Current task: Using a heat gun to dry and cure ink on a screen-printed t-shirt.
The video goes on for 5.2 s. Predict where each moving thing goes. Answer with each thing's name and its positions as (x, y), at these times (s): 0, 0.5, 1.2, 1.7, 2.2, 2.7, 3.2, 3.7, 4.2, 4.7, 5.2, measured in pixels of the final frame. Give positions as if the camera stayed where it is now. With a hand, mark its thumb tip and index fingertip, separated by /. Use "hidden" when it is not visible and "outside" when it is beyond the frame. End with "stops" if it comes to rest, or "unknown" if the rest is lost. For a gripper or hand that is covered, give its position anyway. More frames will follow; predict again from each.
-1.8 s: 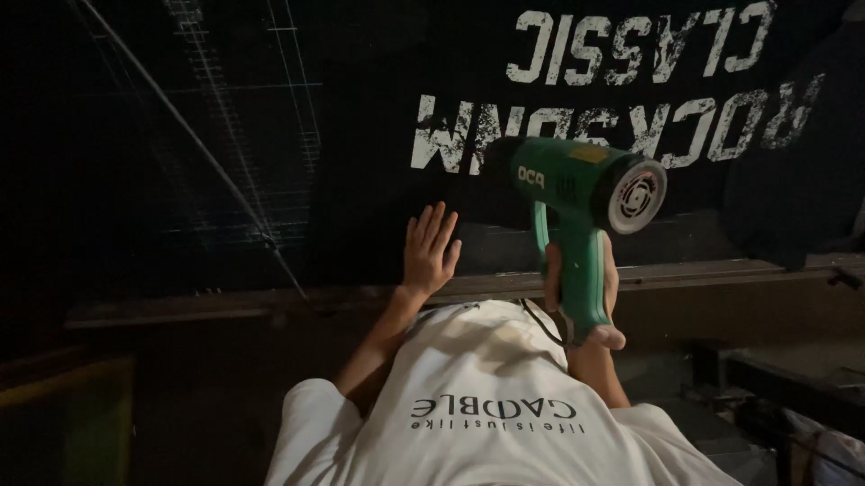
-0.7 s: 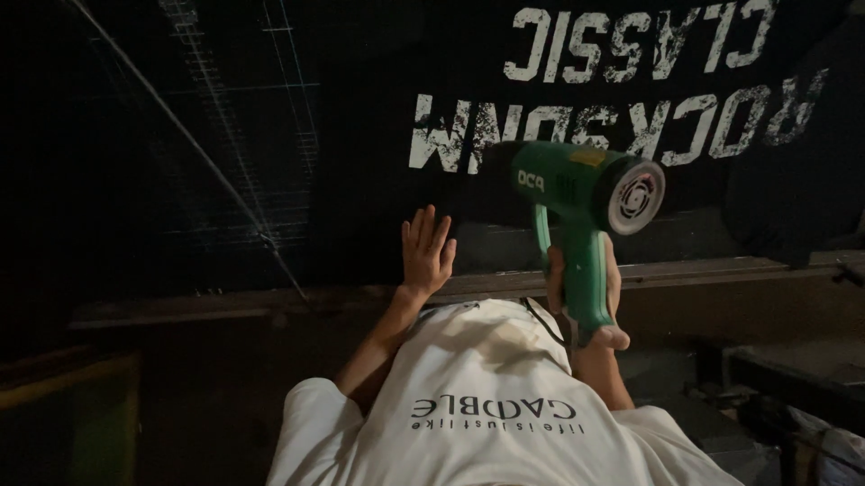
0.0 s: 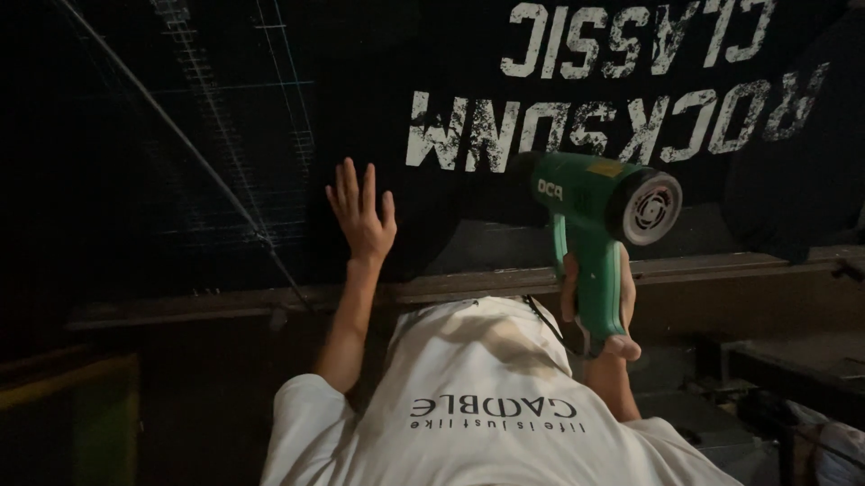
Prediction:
green heat gun: (597, 216) (614, 182) (562, 157) (549, 174) (538, 204) (527, 217) (547, 173) (510, 148) (506, 146) (484, 180) (477, 205)
left hand: (390, 190)/(372, 165) (384, 170)/(368, 140) (381, 180)/(362, 149) (381, 182)/(362, 150) (382, 185)/(367, 150) (380, 184)/(367, 151) (381, 184)/(367, 153) (382, 183)/(368, 151) (381, 182)/(369, 152) (379, 192)/(364, 160) (373, 200)/(357, 166)
right hand: (625, 346)/(599, 236) (616, 317)/(613, 214) (581, 302)/(565, 185) (571, 300)/(565, 194) (571, 326)/(541, 226) (567, 335)/(532, 237) (576, 320)/(550, 199) (528, 283)/(509, 192) (520, 281)/(513, 174) (510, 302)/(485, 198) (515, 325)/(485, 220)

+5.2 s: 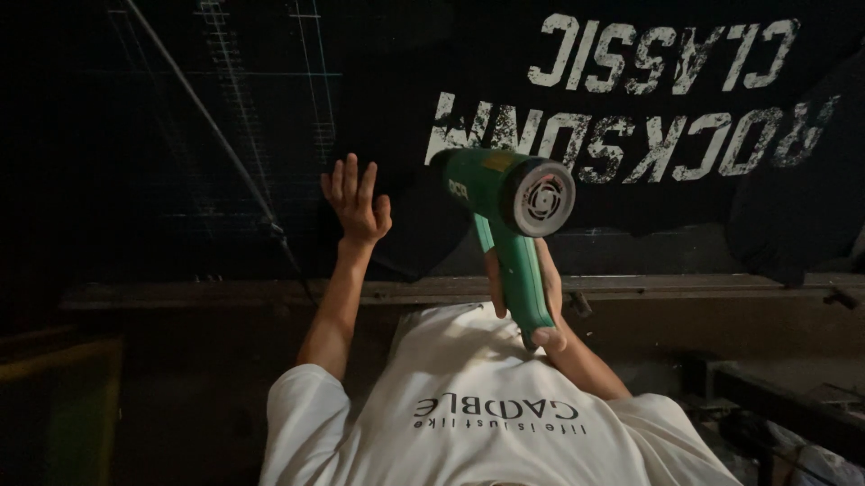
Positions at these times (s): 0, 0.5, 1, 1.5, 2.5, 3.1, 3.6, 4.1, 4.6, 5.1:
green heat gun: (503, 211) (524, 202) (533, 174) (550, 159) (559, 212) (590, 187) (588, 149) (543, 173) (525, 201) (516, 215)
left hand: (388, 198)/(375, 163) (393, 193)/(384, 160) (394, 188)/(388, 157) (398, 185)/(389, 150) (394, 187)/(388, 155) (436, 188)/(435, 159) (435, 191)/(436, 162) (409, 205)/(401, 204) (373, 195)/(375, 219) (369, 190)/(371, 213)
right hand: (536, 332)/(507, 225) (562, 311)/(522, 221) (552, 304)/(527, 200) (561, 298)/(541, 200) (596, 339)/(557, 234) (616, 324)/(589, 205) (614, 310)/(577, 180) (585, 308)/(531, 210) (571, 318)/(524, 222) (561, 327)/(517, 220)

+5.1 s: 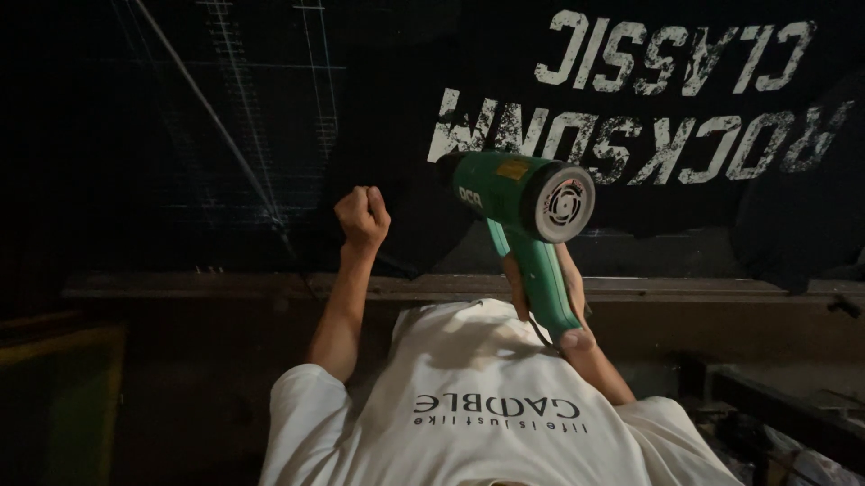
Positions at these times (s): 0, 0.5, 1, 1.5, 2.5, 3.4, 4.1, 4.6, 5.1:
green heat gun: (519, 216) (540, 197) (563, 200) (570, 216) (670, 172) (655, 239) (688, 244) (705, 255) (639, 256)
left hand: (371, 185)/(373, 208) (384, 180)/(380, 204) (422, 159)/(407, 133) (439, 148)/(402, 111) (447, 172)/(446, 141) (449, 175)/(444, 136) (453, 183)/(455, 146) (437, 178)/(432, 142) (419, 185)/(406, 151)
right hand: (562, 332)/(521, 221) (569, 322)/(530, 212) (590, 320)/(561, 219) (606, 339)/(566, 236) (654, 342)/(670, 204) (675, 392)/(647, 251) (689, 421)/(681, 272) (696, 425)/(697, 282) (659, 413)/(638, 273)

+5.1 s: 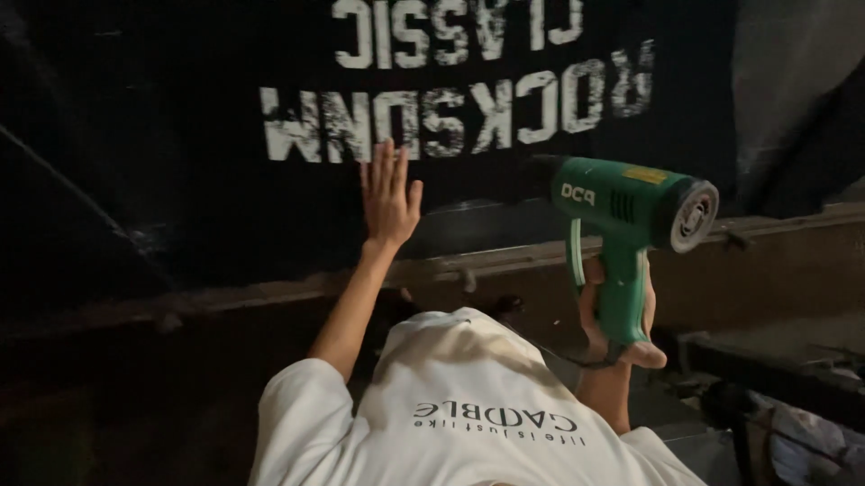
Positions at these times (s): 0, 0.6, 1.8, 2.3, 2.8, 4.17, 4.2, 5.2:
green heat gun: (627, 223) (600, 239) (561, 235) (531, 227) (528, 223) (546, 149) stops
left hand: (421, 179)/(407, 147) (396, 139)/(379, 106) (223, 204)/(185, 185) (385, 169)/(373, 136) (370, 162)/(360, 131) (369, 164)/(361, 134) stops
right hand: (655, 366)/(629, 241) (643, 372)/(611, 252) (597, 346)/(567, 244) (545, 340)/(523, 253) (500, 309)/(500, 262) (513, 232)/(521, 183) (514, 233)/(521, 185) (513, 241)/(527, 182)

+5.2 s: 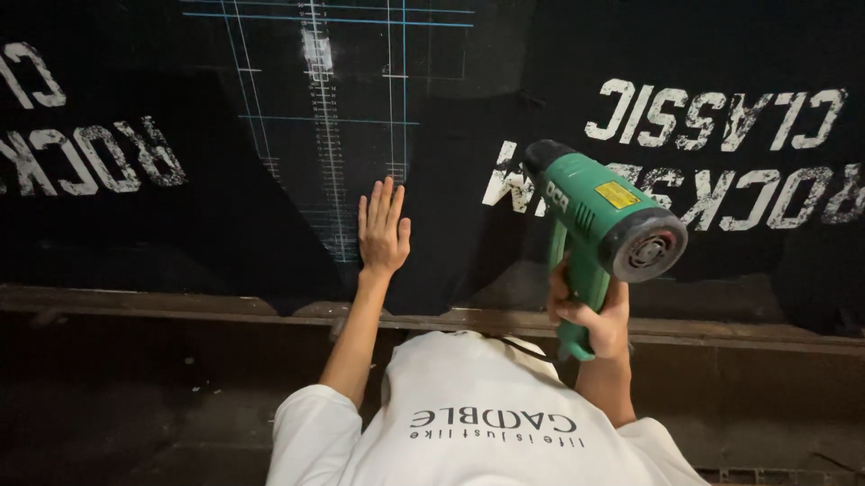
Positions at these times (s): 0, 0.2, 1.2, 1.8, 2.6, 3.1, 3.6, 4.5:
green heat gun: (595, 227) (589, 240) (585, 264) (605, 235) (592, 268) (598, 274) (606, 265) (626, 239)
left hand: (406, 217)/(403, 186) (408, 217)/(402, 186) (433, 174)/(436, 177) (446, 181)/(444, 148) (443, 187)/(440, 151) (448, 182)/(450, 150) stops
right hand: (551, 308)/(569, 252) (551, 319)/(564, 261) (556, 341)/(568, 277) (562, 313)/(575, 258) (559, 345)/(562, 296) (564, 347)/(571, 296) (569, 340)/(574, 295) (582, 315)/(596, 267)

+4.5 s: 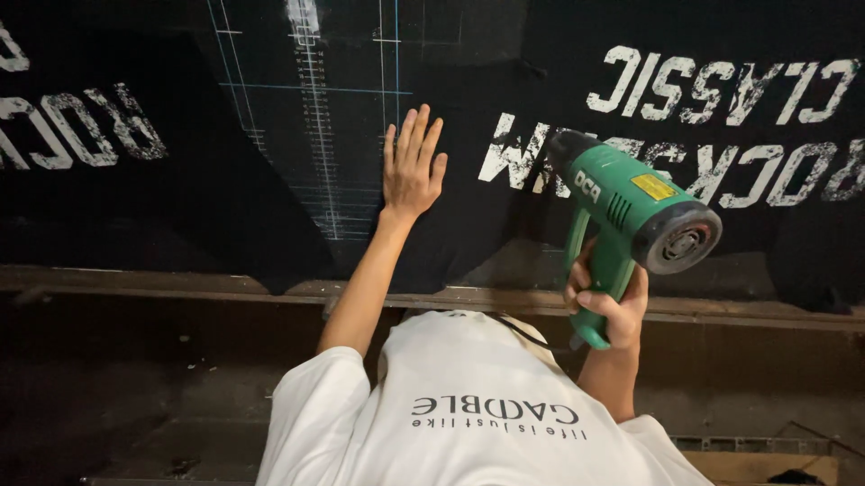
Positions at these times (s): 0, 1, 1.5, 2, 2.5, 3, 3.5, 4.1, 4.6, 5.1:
green heat gun: (626, 216) (602, 255) (590, 254) (610, 217) (614, 235) (578, 257) (608, 217) (654, 213) (640, 241) (633, 258)
right hand: (578, 294)/(593, 245) (567, 330)/(574, 281) (556, 327)/(576, 263) (560, 295)/(576, 243) (566, 309)/(582, 260) (549, 332)/(566, 264) (560, 298)/(580, 242) (606, 289)/(619, 248) (605, 311)/(609, 266) (602, 328)/(602, 294)

